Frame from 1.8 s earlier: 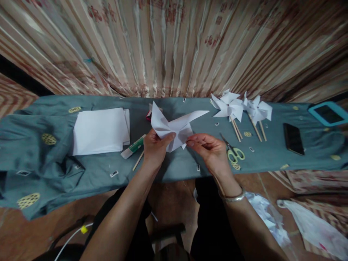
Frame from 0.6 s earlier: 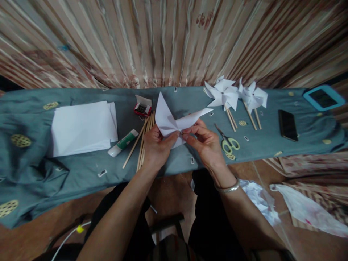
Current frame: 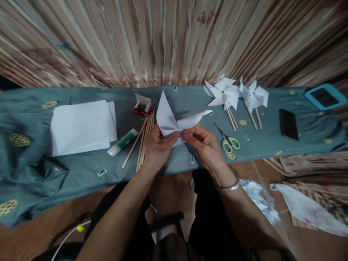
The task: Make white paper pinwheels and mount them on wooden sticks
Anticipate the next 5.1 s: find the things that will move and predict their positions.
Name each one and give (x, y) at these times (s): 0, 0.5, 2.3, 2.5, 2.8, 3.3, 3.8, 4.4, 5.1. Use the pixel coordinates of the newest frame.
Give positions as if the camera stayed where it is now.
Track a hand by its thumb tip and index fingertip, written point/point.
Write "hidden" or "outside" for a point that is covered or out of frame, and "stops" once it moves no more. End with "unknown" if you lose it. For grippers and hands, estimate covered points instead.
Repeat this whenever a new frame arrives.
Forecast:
white paper pinwheel: (178, 128) (177, 129) (175, 129) (174, 129) (174, 129) (175, 130) (175, 131) (171, 134) (172, 138)
left hand: (180, 133)/(174, 128) (180, 133)/(174, 128) (181, 134)/(174, 123) (180, 134)/(173, 122) (179, 133)/(172, 122) (180, 135)/(173, 123) (180, 136)/(174, 126) (177, 137)/(173, 131) (180, 139)/(174, 135)

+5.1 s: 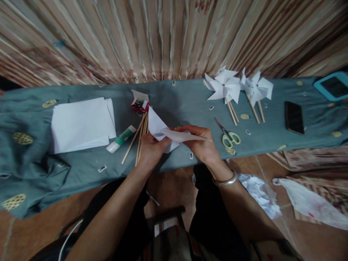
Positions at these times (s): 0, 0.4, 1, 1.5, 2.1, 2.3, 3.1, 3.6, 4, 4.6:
white paper pinwheel: (169, 134) (171, 138) (171, 138) (171, 138) (170, 137) (170, 137) (170, 140) (170, 138) (172, 140) (170, 144)
left hand: (176, 135)/(171, 131) (178, 141)/(173, 137) (175, 142)/(172, 138) (175, 141)/(171, 137) (173, 141)/(170, 139) (173, 141)/(170, 138) (174, 140)/(171, 136) (174, 140)/(171, 135) (174, 142)/(172, 137) (175, 144)/(171, 139)
right hand: (176, 138)/(173, 134) (178, 141)/(174, 138) (178, 141)/(176, 140) (178, 140)/(176, 139) (176, 140)/(175, 137) (176, 140)/(174, 138) (177, 141)/(174, 139) (175, 140)/(175, 137) (174, 141)/(173, 137) (174, 145)/(175, 141)

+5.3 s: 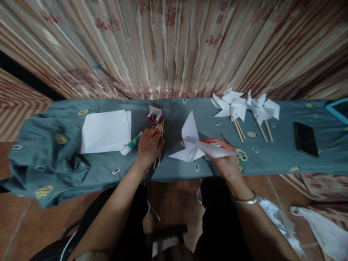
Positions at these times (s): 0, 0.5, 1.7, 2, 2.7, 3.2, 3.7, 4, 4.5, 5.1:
white paper pinwheel: (195, 145) (192, 156) (200, 153) (202, 152) (202, 152) (202, 151) (203, 147) (202, 147) (199, 145) (195, 144)
wooden stick: hidden hidden (194, 143) (196, 142) (201, 143) (203, 143) (186, 151) (184, 151) (184, 151) (181, 151)
left hand: (162, 140)/(162, 136) (162, 139)/(161, 139) (181, 154)/(180, 153) (181, 154)/(182, 156) (183, 154)/(181, 154) (181, 155)/(181, 151) (180, 154)/(183, 153) (178, 154)/(181, 152) (177, 153)/(179, 153) (176, 154)/(178, 153)
right hand: (202, 149)/(201, 145) (201, 159)/(196, 153) (209, 156)/(206, 147) (214, 155)/(209, 145) (210, 156)/(210, 145) (210, 156)/(212, 145) (211, 148)/(209, 144) (210, 149)/(209, 144) (206, 150)/(206, 143) (200, 148)/(200, 143)

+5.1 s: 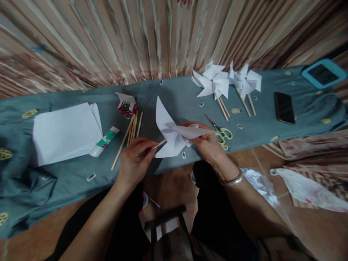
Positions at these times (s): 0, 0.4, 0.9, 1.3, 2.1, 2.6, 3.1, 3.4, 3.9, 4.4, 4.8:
white paper pinwheel: (175, 132) (176, 133) (175, 132) (175, 131) (176, 130) (175, 130) (173, 131) (172, 130) (174, 127) (176, 124) (175, 120)
left hand: (156, 147)/(158, 146) (155, 150)/(159, 150) (156, 153)/(162, 153) (156, 152)/(160, 157) (157, 155)/(157, 164) (158, 154)/(159, 161) (155, 154)/(156, 162) (156, 152)/(160, 156) (160, 153)/(161, 153) (159, 152)/(161, 151) (160, 149)/(160, 149)
right hand: (181, 136)/(181, 130) (178, 134)/(178, 130) (176, 131)/(180, 135) (177, 132)/(178, 133) (176, 130)/(177, 129) (175, 130)/(176, 128) (174, 131)/(176, 131) (172, 129)/(173, 129) (175, 128)/(177, 127) (177, 124)/(178, 124) (181, 118)/(177, 121)

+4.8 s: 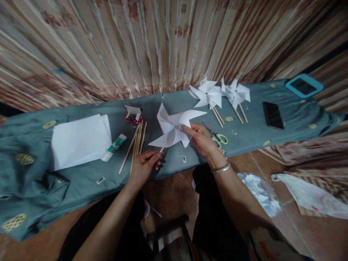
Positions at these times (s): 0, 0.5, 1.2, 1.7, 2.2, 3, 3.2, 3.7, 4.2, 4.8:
white paper pinwheel: (176, 128) (178, 126) (181, 135) (170, 152) (165, 156) stops
wooden stick: (162, 149) (163, 152) (163, 176) (164, 196) (163, 199) (166, 196) stops
left hand: (163, 153)/(163, 154) (166, 153)/(166, 152) (171, 162)/(170, 164) (171, 185)/(170, 183) (168, 188)/(169, 184) (171, 185)/(170, 183) (171, 184)/(170, 182) stops
right hand: (181, 126)/(178, 128) (182, 126)/(180, 124) (182, 136)/(182, 133) (169, 153)/(170, 149) (168, 157)/(173, 154) (167, 154)/(175, 147) (166, 154)/(175, 148) (164, 157)/(172, 149) stops

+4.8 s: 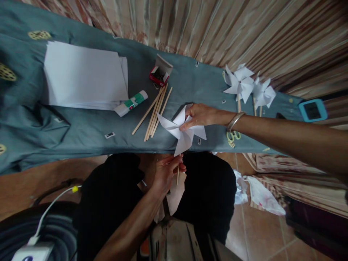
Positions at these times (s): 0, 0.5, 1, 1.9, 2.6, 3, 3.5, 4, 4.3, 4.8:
white paper pinwheel: (181, 128) (180, 128) (180, 128) (187, 127) (238, 61) (237, 72) (225, 51) (227, 55) (221, 57) (226, 76)
wooden stick: (178, 169) (179, 170) (179, 170) (182, 168) (211, 126) (211, 120) (205, 108) (205, 105) (203, 106) (204, 116)
small metal thumbtack: hidden hidden hidden (188, 127) (239, 61) (238, 72) (227, 50) (228, 55) (222, 58) (226, 76)
left hand: (187, 156)/(184, 157) (187, 157)/(185, 156) (186, 156)/(185, 156) (191, 160)/(186, 155) (226, 123)/(212, 120) (223, 116)/(211, 113) (216, 105)/(206, 101) (212, 109)/(202, 103) (209, 112)/(200, 107) (209, 121)/(202, 117)
right hand: (181, 130)/(186, 126) (180, 130)/(185, 126) (180, 129)/(183, 124) (187, 115)/(193, 123) (252, 96)/(228, 102) (247, 97)/(238, 96) (204, 121)/(197, 124) (199, 120)/(193, 127) (224, 106)/(215, 111) (243, 94)/(243, 87)

